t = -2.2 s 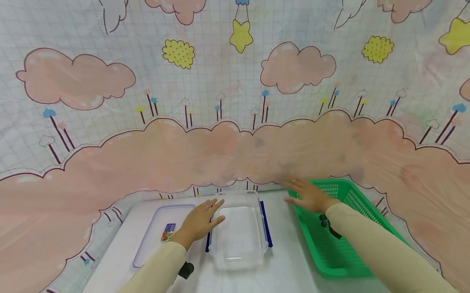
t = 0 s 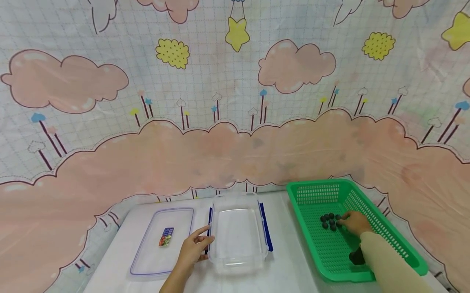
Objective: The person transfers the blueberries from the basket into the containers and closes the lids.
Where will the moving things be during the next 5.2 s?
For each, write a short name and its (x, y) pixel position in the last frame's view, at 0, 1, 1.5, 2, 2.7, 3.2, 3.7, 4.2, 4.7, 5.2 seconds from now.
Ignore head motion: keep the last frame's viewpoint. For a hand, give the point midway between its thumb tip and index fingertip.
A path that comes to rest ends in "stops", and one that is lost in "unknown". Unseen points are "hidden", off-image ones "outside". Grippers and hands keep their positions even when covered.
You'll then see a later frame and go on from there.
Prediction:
dark blueberry: (339, 223) (339, 223) (339, 223) (341, 222) (337, 215) (328, 212) (315, 211) (306, 208) (299, 205) (286, 205)

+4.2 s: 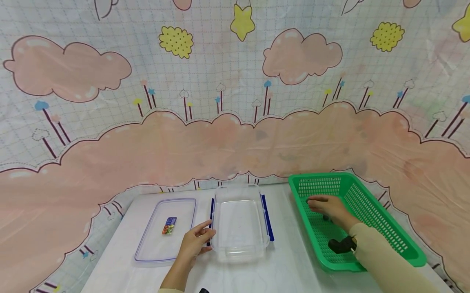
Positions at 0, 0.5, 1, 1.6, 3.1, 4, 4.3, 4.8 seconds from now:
dark blueberry: (308, 200) (300, 198) (289, 198) (272, 196) (244, 199) (234, 210) (234, 209) (229, 204)
right hand: (303, 200) (295, 196) (284, 195) (267, 195) (233, 199) (226, 212) (226, 212) (226, 215)

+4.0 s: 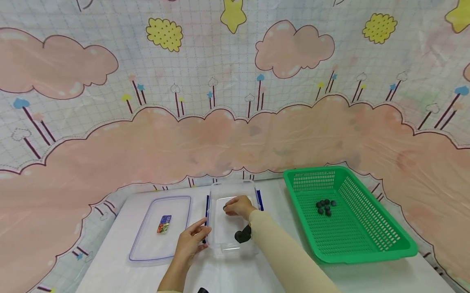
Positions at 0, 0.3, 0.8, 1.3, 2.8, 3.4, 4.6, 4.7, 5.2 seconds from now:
right hand: (220, 208) (220, 209) (221, 212) (231, 178) (328, 192) (327, 201) stops

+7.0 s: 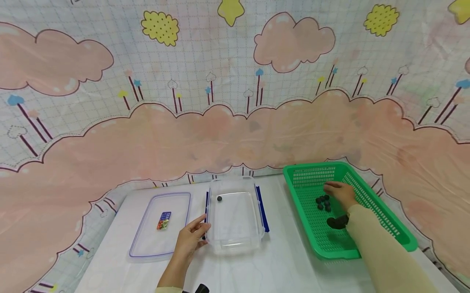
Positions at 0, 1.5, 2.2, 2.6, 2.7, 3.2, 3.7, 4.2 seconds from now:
dark blueberry: (325, 186) (297, 181) (291, 180) (286, 183) (284, 183) (276, 182) (266, 186) (257, 188)
right hand: (319, 184) (291, 179) (286, 180) (282, 182) (280, 182) (272, 181) (262, 185) (252, 188)

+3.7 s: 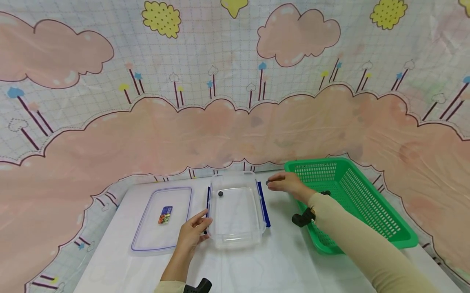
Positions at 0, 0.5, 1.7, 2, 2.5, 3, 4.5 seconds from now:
dark blueberry: (267, 182) (259, 184) (239, 185) (234, 188) (230, 191) (231, 196) (218, 202)
right hand: (263, 182) (254, 184) (233, 185) (230, 187) (225, 191) (226, 196) (326, 174)

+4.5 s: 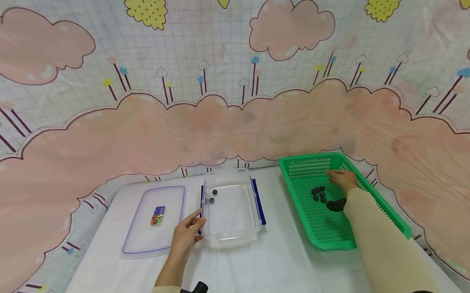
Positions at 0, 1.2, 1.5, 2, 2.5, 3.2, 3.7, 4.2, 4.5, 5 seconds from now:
dark blueberry: (322, 188) (323, 188) (323, 189) (323, 188) (326, 184) (321, 178) (312, 174) (305, 174) (299, 174) (290, 177)
right hand: (320, 170) (318, 188) (317, 188) (318, 186) (320, 182) (314, 175) (308, 172) (301, 172) (295, 173) (285, 176)

